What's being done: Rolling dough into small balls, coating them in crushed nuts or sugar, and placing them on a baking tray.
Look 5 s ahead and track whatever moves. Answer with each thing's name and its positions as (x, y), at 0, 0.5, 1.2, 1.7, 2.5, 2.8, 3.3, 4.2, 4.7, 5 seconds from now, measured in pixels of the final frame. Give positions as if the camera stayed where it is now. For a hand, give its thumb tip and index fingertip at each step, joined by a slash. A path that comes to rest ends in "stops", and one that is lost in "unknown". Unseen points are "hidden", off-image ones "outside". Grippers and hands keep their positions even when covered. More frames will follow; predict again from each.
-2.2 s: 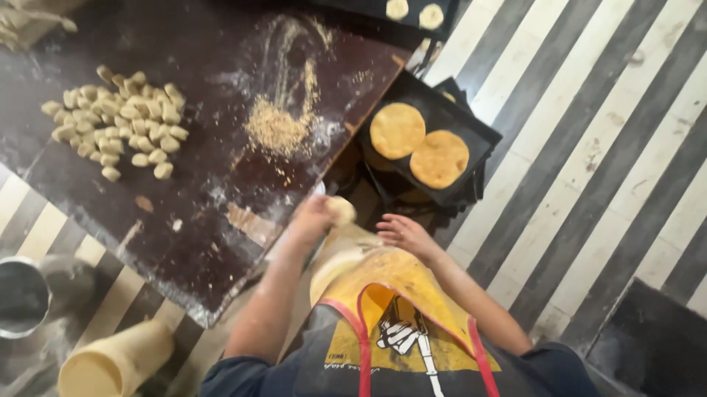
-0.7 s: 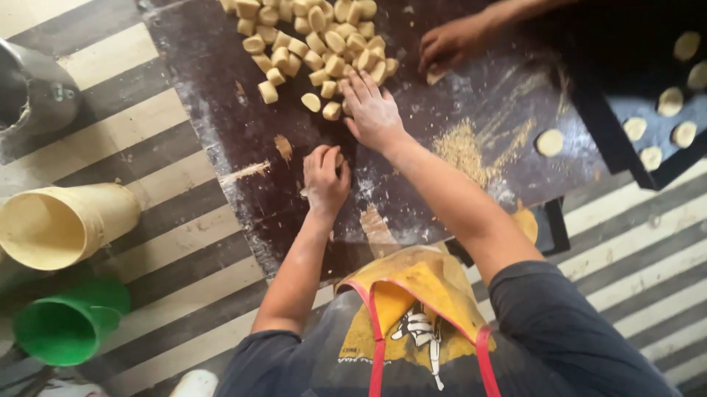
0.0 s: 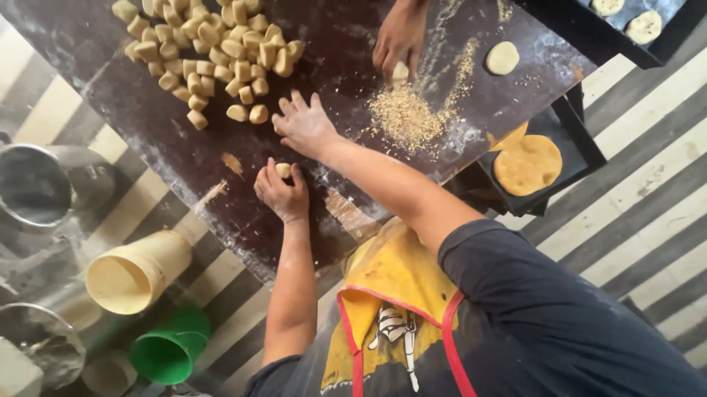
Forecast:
small dough piece: (284, 171) (327, 131) (336, 159) (339, 153) (410, 166) (542, 78) (559, 55) stops
handful of dough pieces: hidden (366, 168) (476, 193) (473, 197) (485, 199) (483, 198) (478, 210) (480, 204) (477, 201) (486, 211)
small dough piece: hidden hidden hidden hidden hidden hidden (418, 130) (354, 145) (349, 139) (348, 152)
left hand: (294, 163)/(271, 158) (332, 127)/(318, 112) (336, 140)/(305, 122) (341, 110)/(309, 87) (406, 163)/(401, 144) (498, 153)/(502, 119) (438, 145)/(432, 121) (368, 105)/(340, 77) (359, 104)/(338, 84) (355, 154)/(342, 144)
right hand: (284, 142)/(277, 117) (356, 169)/(358, 166) (489, 176)/(470, 171) (478, 184)/(470, 181) (493, 189)/(484, 183) (490, 189)/(478, 185) (481, 188)/(474, 183) (482, 206)/(479, 187) (478, 201)/(478, 184) (486, 210)/(490, 189)

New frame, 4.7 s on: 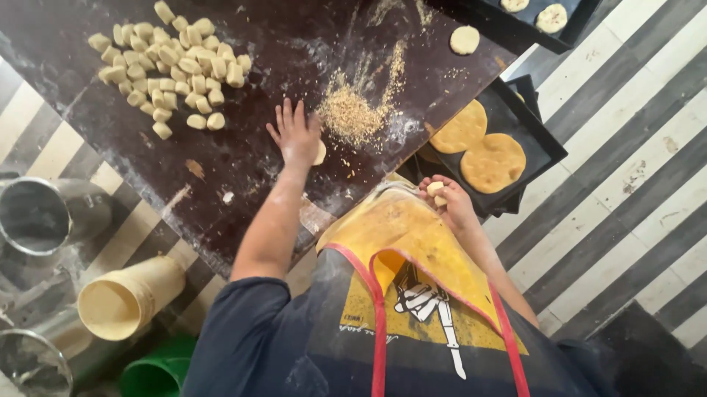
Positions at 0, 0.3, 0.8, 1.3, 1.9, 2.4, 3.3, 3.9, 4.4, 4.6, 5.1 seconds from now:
handful of dough pieces: (437, 193) (449, 202) (440, 194) (438, 196) (436, 198) (424, 197) hidden hidden hidden hidden hidden
small dough piece: (317, 152) (316, 163) (439, 82) (449, 74) (449, 74) (449, 74) (449, 74) hidden hidden hidden hidden
small dough piece: hidden hidden hidden (401, 147) (319, 168) (325, 172) (387, 178) (444, 82) stops
small dough piece: hidden hidden hidden hidden hidden hidden (435, 198) (410, 168) (318, 168) (321, 166) (323, 163)
left hand: (316, 116)/(298, 102) (319, 161)/(307, 153) (427, 137)/(422, 108) (405, 155)/(406, 138) (328, 170)/(310, 155) (326, 131)/(299, 114) (387, 180)/(393, 166) (415, 173)/(418, 160) (328, 162)/(319, 153) (322, 147)/(300, 129) (327, 126)/(299, 108)
right hand: (438, 192)/(437, 178) (447, 200)/(449, 182) (441, 190)/(439, 180) (427, 173)/(428, 158) (437, 185)/(433, 182) (424, 188)/(419, 184) (438, 194)/(438, 187) (425, 177)/(427, 164) (436, 190)/(433, 184) (437, 193)/(434, 188) (432, 180)/(429, 174)

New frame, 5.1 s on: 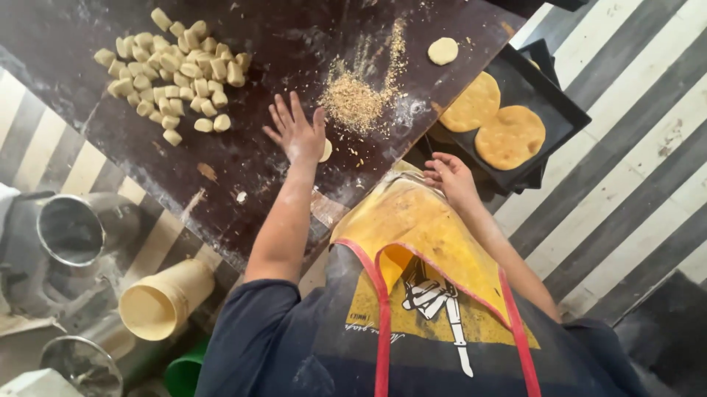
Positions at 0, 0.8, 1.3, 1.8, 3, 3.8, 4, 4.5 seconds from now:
small dough piece: (324, 150) (375, 154) (447, 49) (447, 49) hidden hidden hidden hidden
small dough piece: hidden hidden (242, 63) (267, 86) (301, 143) (306, 141) (305, 142) (388, 160)
left hand: (324, 112)/(294, 95) (367, 155)/(366, 138) (262, 95)/(234, 70) (276, 97)/(260, 73) (315, 144)/(295, 133) (299, 102)/(276, 90) (299, 126)/(288, 120) (381, 155)/(376, 145)
right hand: (437, 160)/(434, 154) (403, 154)/(396, 147) (455, 76)/(464, 66) (441, 125)/(438, 119) (460, 170)/(458, 165) (450, 165)/(447, 159) (453, 164)/(451, 158) (399, 143)/(388, 147)

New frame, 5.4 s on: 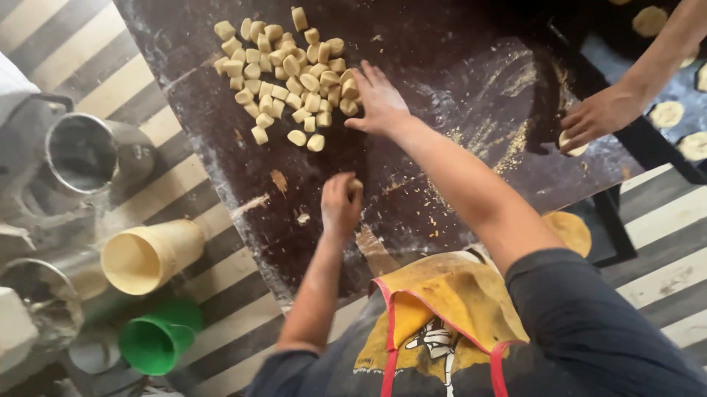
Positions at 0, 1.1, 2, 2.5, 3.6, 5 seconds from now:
small dough piece: (355, 187) (330, 184) (379, 192) (374, 195) (444, 200) (586, 116)
handful of dough pieces: (351, 92) (482, 248) (520, 283) (516, 278) (510, 269) (485, 270)
left hand: (359, 186)/(351, 174) (348, 185)/(333, 176) (399, 194)/(385, 172) (389, 167)/(382, 151) (464, 205)/(469, 194) (431, 195)/(431, 179)
right hand: (346, 119)/(355, 67) (505, 227)/(470, 226) (537, 280)/(509, 263) (532, 268)/(512, 257) (521, 256)/(506, 254) (489, 265)/(483, 243)

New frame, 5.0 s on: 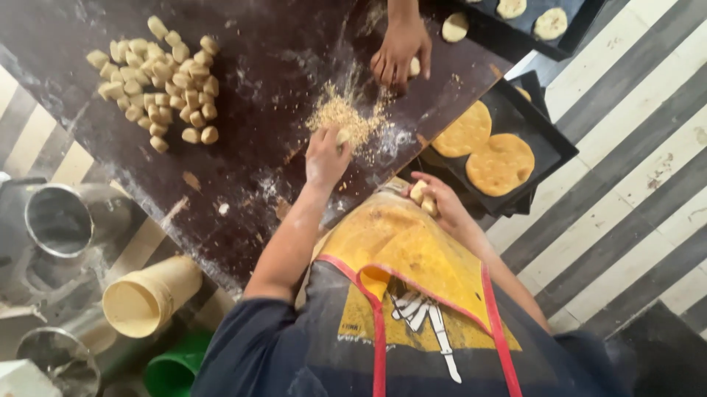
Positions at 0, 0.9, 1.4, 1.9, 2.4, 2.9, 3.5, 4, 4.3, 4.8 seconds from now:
handful of dough pieces: (423, 196) (431, 189) (443, 191) (441, 193) (437, 190) (437, 187) (443, 202) (437, 203) (434, 199) (442, 204)
small dough piece: (342, 137) (304, 167) (293, 170) (283, 158) (414, 132) (505, 41) stops
small dough piece: hidden hidden hidden hidden hidden (420, 181) (385, 112) (328, 161) (330, 162) (333, 164)
left hand: (346, 142)/(338, 126) (304, 126)/(281, 111) (292, 132)/(262, 118) (286, 157)/(265, 144) (409, 131)/(409, 117) (430, 196)/(432, 176) (393, 115)/(389, 99) (329, 140)/(313, 122) (352, 123)/(329, 96) (325, 126)/(316, 116)
right hand: (423, 189)/(414, 172) (431, 179)/(423, 169) (445, 171)/(433, 174) (441, 171)/(430, 172) (437, 183)/(430, 171) (428, 181)/(429, 164) (444, 191)/(441, 180) (443, 196)/(438, 182) (438, 190)/(432, 183) (447, 195)/(442, 188)

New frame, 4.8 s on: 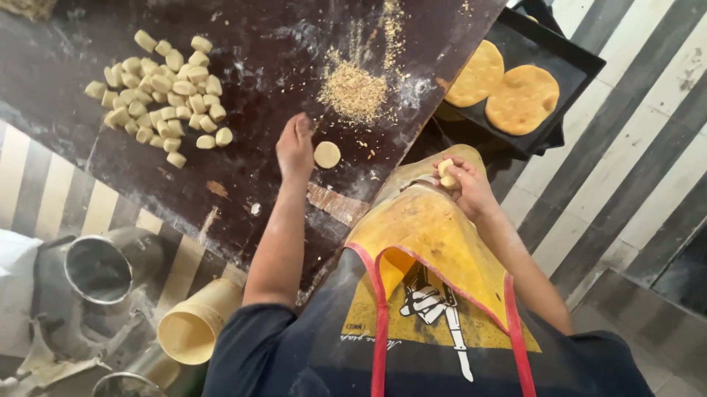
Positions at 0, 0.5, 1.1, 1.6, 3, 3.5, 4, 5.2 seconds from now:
small dough piece: (327, 154) (381, 145) (440, 1) stops
small dough piece: hidden hidden (431, 165) (374, 110) (332, 142) (451, 36) (457, 20) (457, 20)
small dough piece: hidden hidden hidden hidden (451, 165) (449, 166) (372, 102) (340, 150)
left hand: (309, 119)/(300, 110) (381, 146)/(380, 134) (439, 178)/(445, 156) (382, 112)/(377, 96) (336, 139)/(320, 134) (447, 120)/(443, 87) (380, 107)/(375, 93) (337, 104)/(299, 87)
right hand: (451, 163)/(445, 156) (449, 166)/(444, 161) (435, 167)/(430, 157) (447, 165)/(439, 159) (457, 160)/(456, 154) (452, 161)/(447, 154) (447, 156)/(444, 140) (453, 156)/(449, 148)

